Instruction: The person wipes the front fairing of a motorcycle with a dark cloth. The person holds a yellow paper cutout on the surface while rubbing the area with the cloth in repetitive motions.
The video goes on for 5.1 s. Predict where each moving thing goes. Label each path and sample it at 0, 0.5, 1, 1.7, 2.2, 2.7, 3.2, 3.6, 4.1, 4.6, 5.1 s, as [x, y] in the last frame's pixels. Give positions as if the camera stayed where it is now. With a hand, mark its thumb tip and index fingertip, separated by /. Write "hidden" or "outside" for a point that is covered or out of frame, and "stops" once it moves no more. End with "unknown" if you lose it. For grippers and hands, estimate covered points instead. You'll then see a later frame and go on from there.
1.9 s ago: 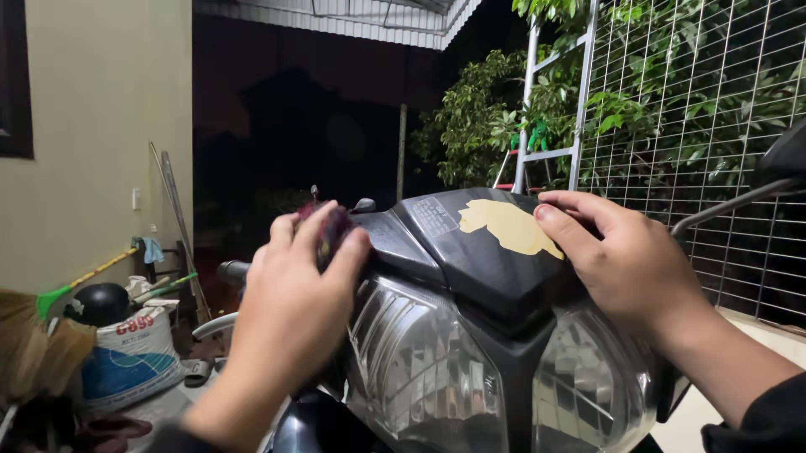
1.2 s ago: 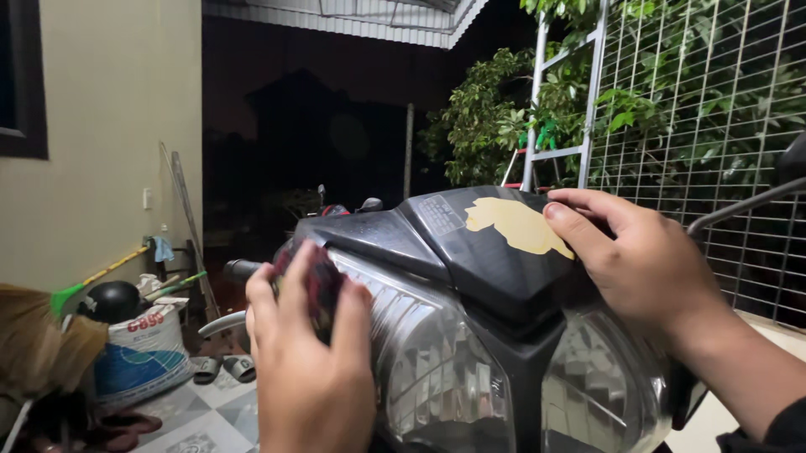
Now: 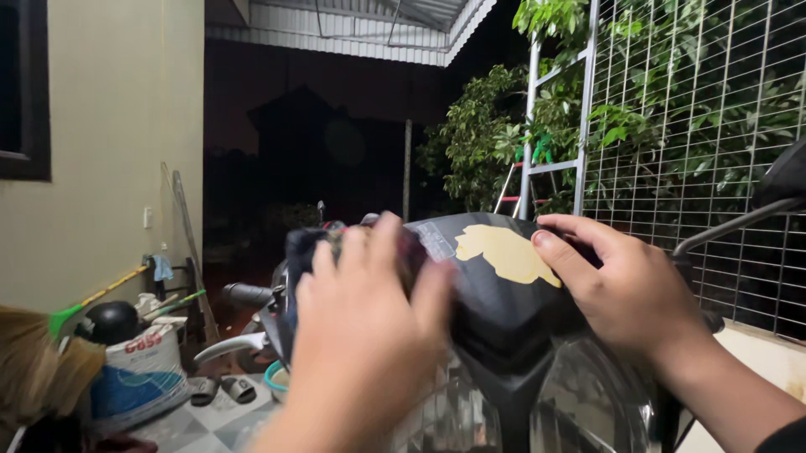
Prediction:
dark multicolored cloth: [359, 267] [350, 261] [364, 272] [323, 263] [381, 263] [368, 282] [357, 292] [354, 291] [362, 301] [372, 288] [351, 270]
left hand: [446, 265]/[395, 221] [415, 270]/[393, 234] [417, 303]/[414, 242] [370, 261]/[361, 230] [457, 275]/[404, 214] [440, 314]/[414, 242] [433, 328]/[407, 252] [439, 324]/[413, 254] [448, 336]/[412, 259] [454, 318]/[424, 247] [412, 279]/[401, 235]

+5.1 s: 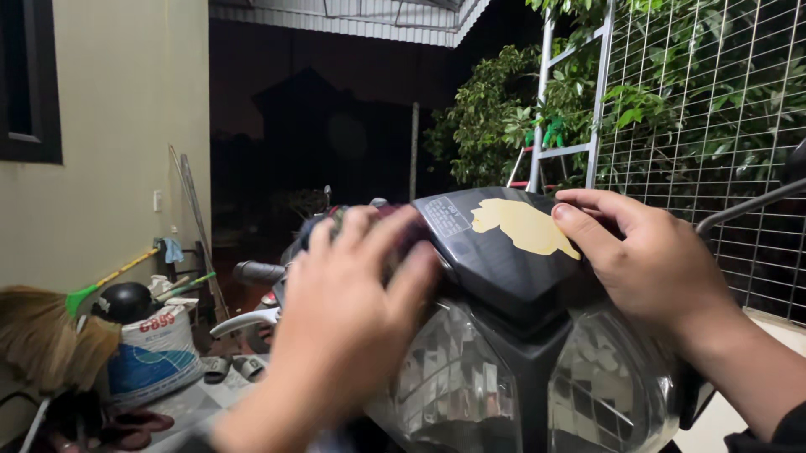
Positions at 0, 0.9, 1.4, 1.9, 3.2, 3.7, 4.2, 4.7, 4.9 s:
dark multicolored cloth: [368, 245] [397, 236] [406, 229] [388, 213] [332, 266] [296, 266] [288, 273] [331, 224] [388, 233]
left hand: [429, 254]/[416, 212] [461, 256]/[439, 204] [456, 214]/[441, 185] [420, 203]/[419, 190] [382, 279]/[365, 229] [307, 234]/[300, 226] [290, 235]/[283, 247] [364, 195]/[354, 210] [469, 256]/[436, 202]

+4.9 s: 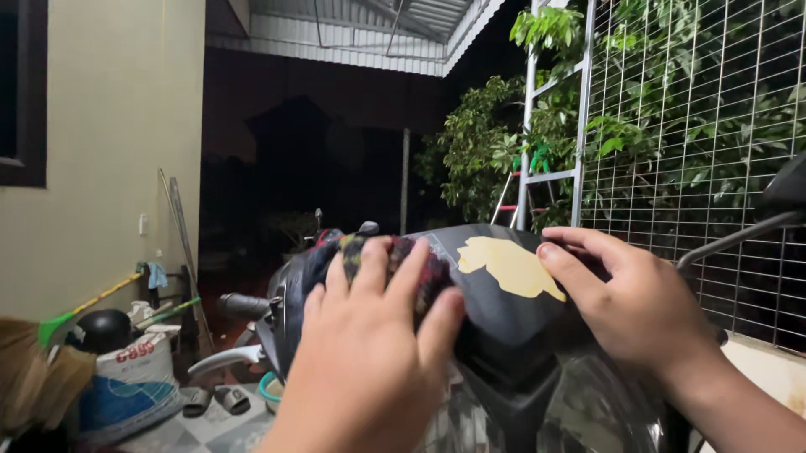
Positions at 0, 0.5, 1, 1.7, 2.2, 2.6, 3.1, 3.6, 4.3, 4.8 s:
dark multicolored cloth: [375, 274] [384, 263] [348, 267] [342, 285] [400, 277] [360, 287] [361, 294] [377, 285] [336, 261] [331, 266]
left hand: [456, 298]/[423, 242] [452, 266]/[438, 230] [391, 265]/[385, 233] [416, 284]/[390, 244] [480, 299]/[422, 228] [427, 302]/[385, 246] [441, 323]/[389, 254] [455, 309]/[396, 243] [369, 238]/[347, 238] [363, 251]/[336, 236]

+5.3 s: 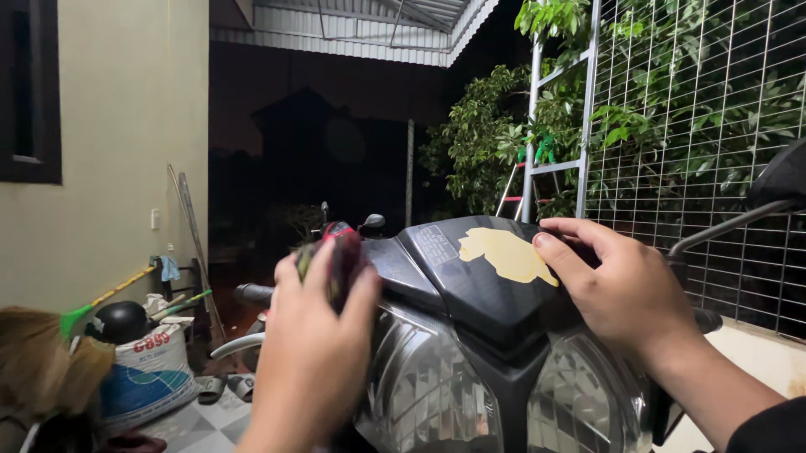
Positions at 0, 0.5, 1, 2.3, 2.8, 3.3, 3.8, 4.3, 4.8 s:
dark multicolored cloth: [330, 274] [332, 308] [411, 265] [332, 300] [412, 275] [386, 277] [376, 257] [343, 257] [335, 262]
left hand: [370, 270]/[339, 241] [391, 321]/[340, 266] [485, 276]/[428, 223] [382, 302]/[333, 259] [487, 299]/[439, 225] [447, 300]/[416, 231] [424, 252]/[402, 218] [384, 244]/[364, 222] [364, 240]/[346, 222]

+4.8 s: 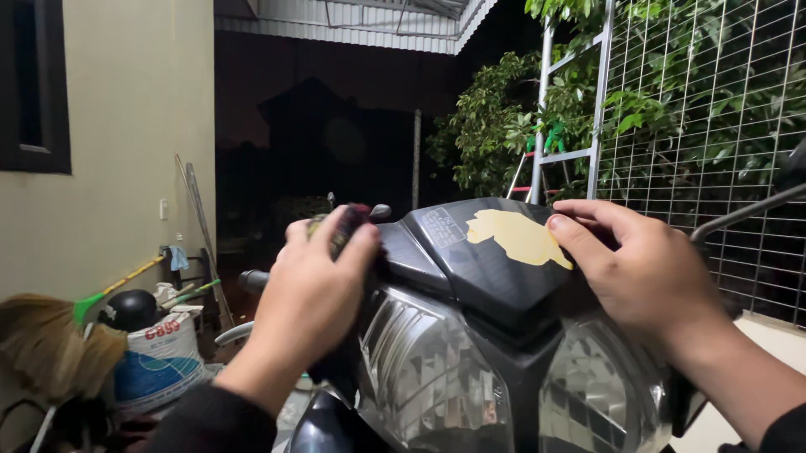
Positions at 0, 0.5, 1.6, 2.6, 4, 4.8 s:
dark multicolored cloth: [340, 249] [358, 232] [438, 244] [339, 250] [378, 249] [339, 266]
left hand: [370, 226]/[351, 209] [396, 215]/[366, 203] [512, 266]/[467, 202] [374, 244]/[351, 214] [432, 255]/[410, 208] [390, 271]/[355, 231]

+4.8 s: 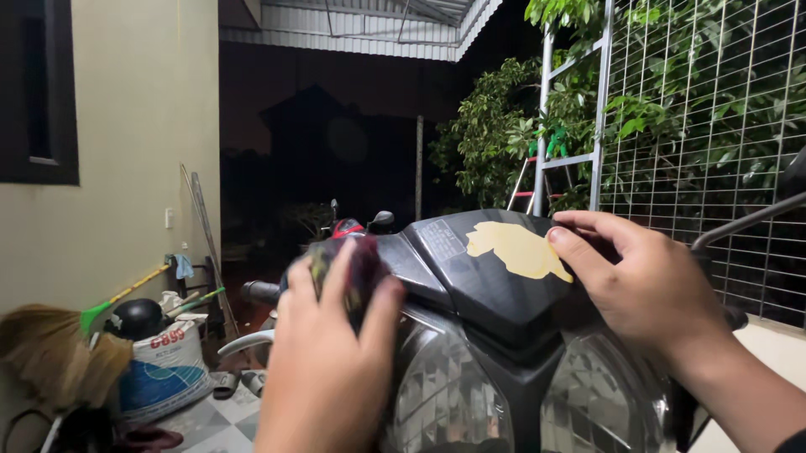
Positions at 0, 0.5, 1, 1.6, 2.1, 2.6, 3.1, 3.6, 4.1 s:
dark multicolored cloth: [345, 279] [341, 335] [352, 316] [373, 245] [355, 249] [337, 265] [351, 255] [363, 303] [651, 367]
left hand: [395, 284]/[360, 244] [393, 352]/[331, 288] [417, 328]/[357, 265] [407, 245]/[404, 215] [374, 225]/[361, 222] [356, 238]/[348, 229] [376, 242]/[352, 228] [401, 257]/[403, 259] [589, 286]/[610, 290]
right hand: [559, 234]/[555, 223] [559, 233]/[556, 222] [562, 230]/[556, 223] [558, 239]/[554, 226] [561, 237]/[557, 226] [560, 237]/[557, 224] [559, 239]/[556, 225] [595, 247]/[580, 218] [652, 325]/[584, 267]

